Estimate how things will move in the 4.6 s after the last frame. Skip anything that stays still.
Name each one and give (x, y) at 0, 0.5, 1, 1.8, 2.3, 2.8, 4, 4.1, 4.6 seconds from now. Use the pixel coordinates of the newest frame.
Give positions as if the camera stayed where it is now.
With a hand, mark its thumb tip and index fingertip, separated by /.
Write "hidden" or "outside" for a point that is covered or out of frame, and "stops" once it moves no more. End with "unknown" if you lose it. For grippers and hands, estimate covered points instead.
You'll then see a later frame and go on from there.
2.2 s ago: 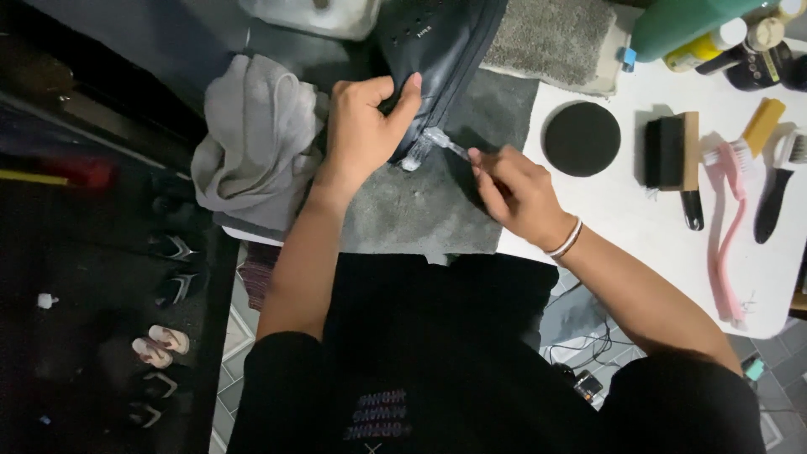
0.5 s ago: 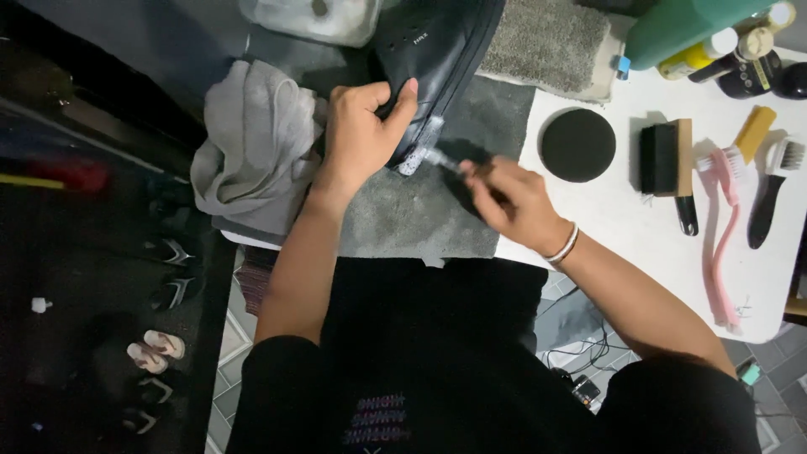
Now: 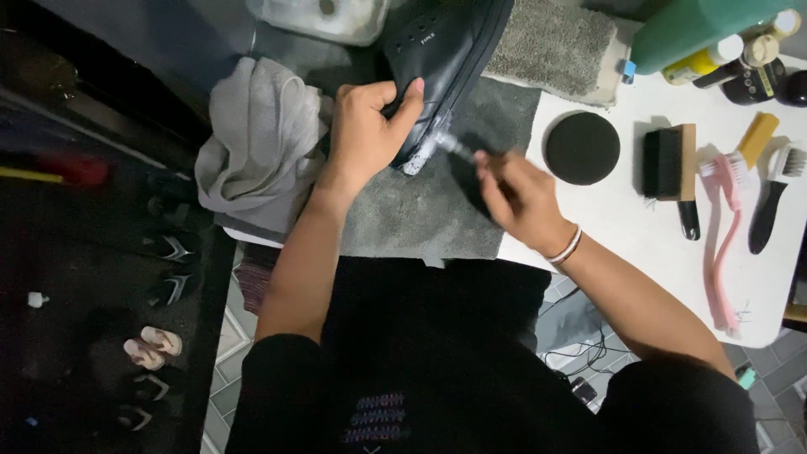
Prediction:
black leather shoe: (446, 50) (452, 50) (445, 49) (444, 51) (444, 51) (442, 50) (440, 52) (442, 48) (498, 92)
small clear toothbrush: (470, 155) (476, 150) (469, 152) (469, 157) (468, 157) (469, 155) (474, 156) (479, 152) (511, 207)
left hand: (419, 85)/(375, 124) (419, 84)/(376, 125) (404, 77)/(381, 133) (405, 78)/(381, 131) (406, 78)/(381, 131) (404, 78)/(379, 130) (402, 78)/(380, 129) (403, 80)/(378, 132) (451, 104)/(419, 154)
right hand: (479, 179)/(484, 187) (485, 175)/(492, 188) (481, 171)/(479, 175) (484, 172)/(480, 173) (483, 174)/(479, 178) (487, 173)/(484, 176) (491, 170)/(484, 169) (495, 172)/(489, 171) (520, 227)/(515, 215)

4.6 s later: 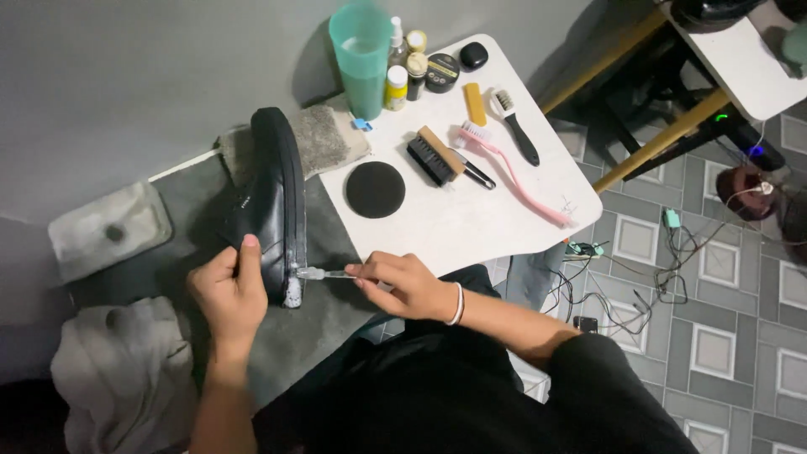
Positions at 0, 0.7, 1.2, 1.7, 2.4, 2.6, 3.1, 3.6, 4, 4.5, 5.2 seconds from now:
small clear toothbrush: (339, 274) (335, 273) (335, 268) (334, 270) (330, 267) (333, 266) (333, 267) (333, 267) (335, 264) (329, 274) (321, 286)
right hand: (357, 281)/(347, 276) (351, 280)/(340, 273) (352, 278)/(339, 269) (352, 278)/(341, 268) (347, 274)/(338, 266) (348, 274)/(339, 266) (348, 277)/(340, 268) (349, 277)/(339, 267) (349, 274)/(338, 263) (344, 279)/(339, 280) (334, 283)/(337, 289)

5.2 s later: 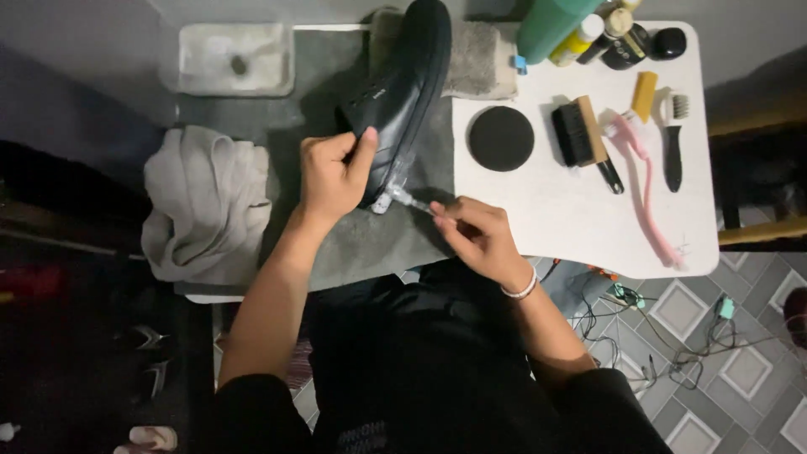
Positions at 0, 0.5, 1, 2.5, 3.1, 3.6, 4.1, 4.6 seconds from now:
black leather shoe: (402, 101) (402, 97) (399, 98) (401, 100) (399, 99) (401, 99) (401, 103) (398, 146)
small clear toothbrush: (424, 207) (433, 197) (403, 225) (430, 192) (427, 193) (431, 190) (417, 215) (427, 209)
right hand: (439, 210)/(437, 217) (440, 213)/(439, 219) (422, 233)/(419, 235) (431, 210)/(434, 219) (431, 206)/(433, 212) (430, 212)/(433, 219) (429, 222)/(437, 231) (436, 216)/(441, 222)

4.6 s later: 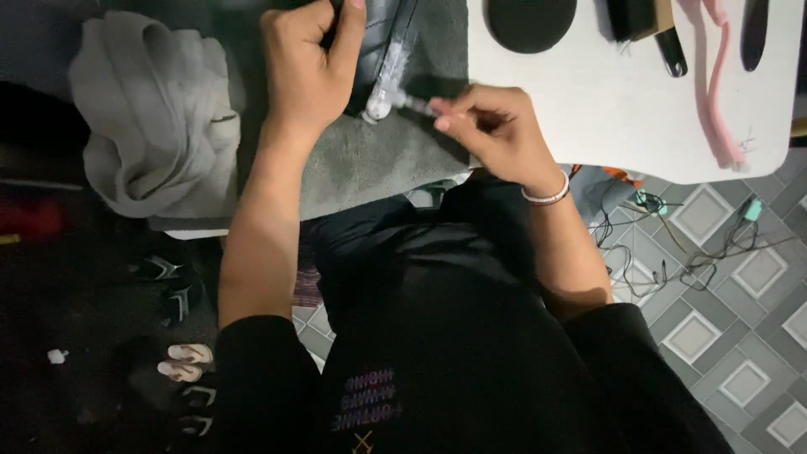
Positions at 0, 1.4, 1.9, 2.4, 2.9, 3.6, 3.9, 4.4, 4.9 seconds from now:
black leather shoe: (385, 19) outside stops
small clear toothbrush: (429, 110) (435, 107) (434, 95) (413, 120) (427, 99) (409, 122) (409, 122) (428, 101) (420, 113)
left hand: outside/(320, 60) outside/(319, 63) outside/(320, 62) outside/(340, 66) outside/(337, 66) outside/(325, 62) stops
right hand: (441, 120)/(447, 127) (438, 125)/(450, 135) (439, 117)/(440, 130) (430, 117)/(431, 128) (430, 113)/(432, 125) (426, 139)/(419, 127) (429, 130)/(431, 136) (434, 121)/(438, 125) (436, 130)/(436, 132)

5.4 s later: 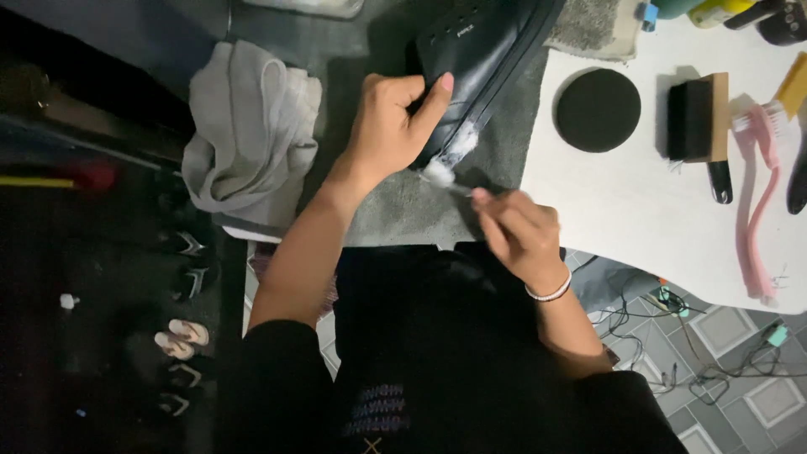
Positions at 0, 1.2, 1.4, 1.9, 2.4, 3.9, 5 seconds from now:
black leather shoe: (488, 44) (487, 45) (486, 47) (487, 45) (486, 44) (487, 47) (468, 16)
left hand: (450, 83)/(404, 126) (449, 82)/(400, 123) (450, 83)/(404, 123) (449, 83)/(405, 126) (450, 82)/(403, 125) (450, 83)/(402, 126) (428, 62)/(395, 121)

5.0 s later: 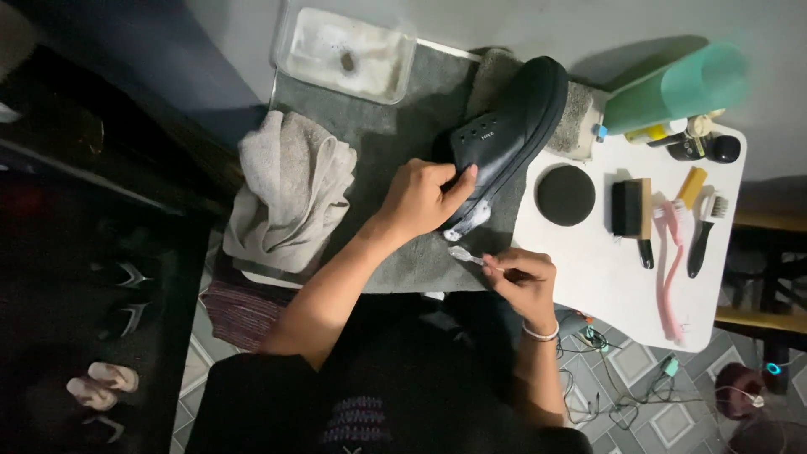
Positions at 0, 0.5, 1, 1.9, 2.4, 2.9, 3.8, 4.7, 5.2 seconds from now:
black leather shoe: (504, 141) (519, 143) (539, 141) (507, 148) stops
small clear toothbrush: (482, 262) (496, 255) (518, 250) (496, 253) (499, 248) (491, 255) (494, 248) (484, 258) (496, 249)
left hand: (472, 167)/(437, 204) (483, 169)/(446, 200) (498, 168)/(453, 193) (474, 170)/(444, 208) (483, 180)/(439, 210) (484, 175)/(442, 212) (481, 180)/(439, 207) (479, 180)/(440, 209) (483, 181)/(446, 208)
right hand: (481, 264)/(487, 269) (500, 259)/(503, 263) (524, 260)/(521, 253) (501, 261)/(498, 262) (501, 263)/(502, 273) (500, 258)/(499, 265) (494, 262)/(499, 272) (494, 264)/(500, 274) (501, 259)/(504, 265)

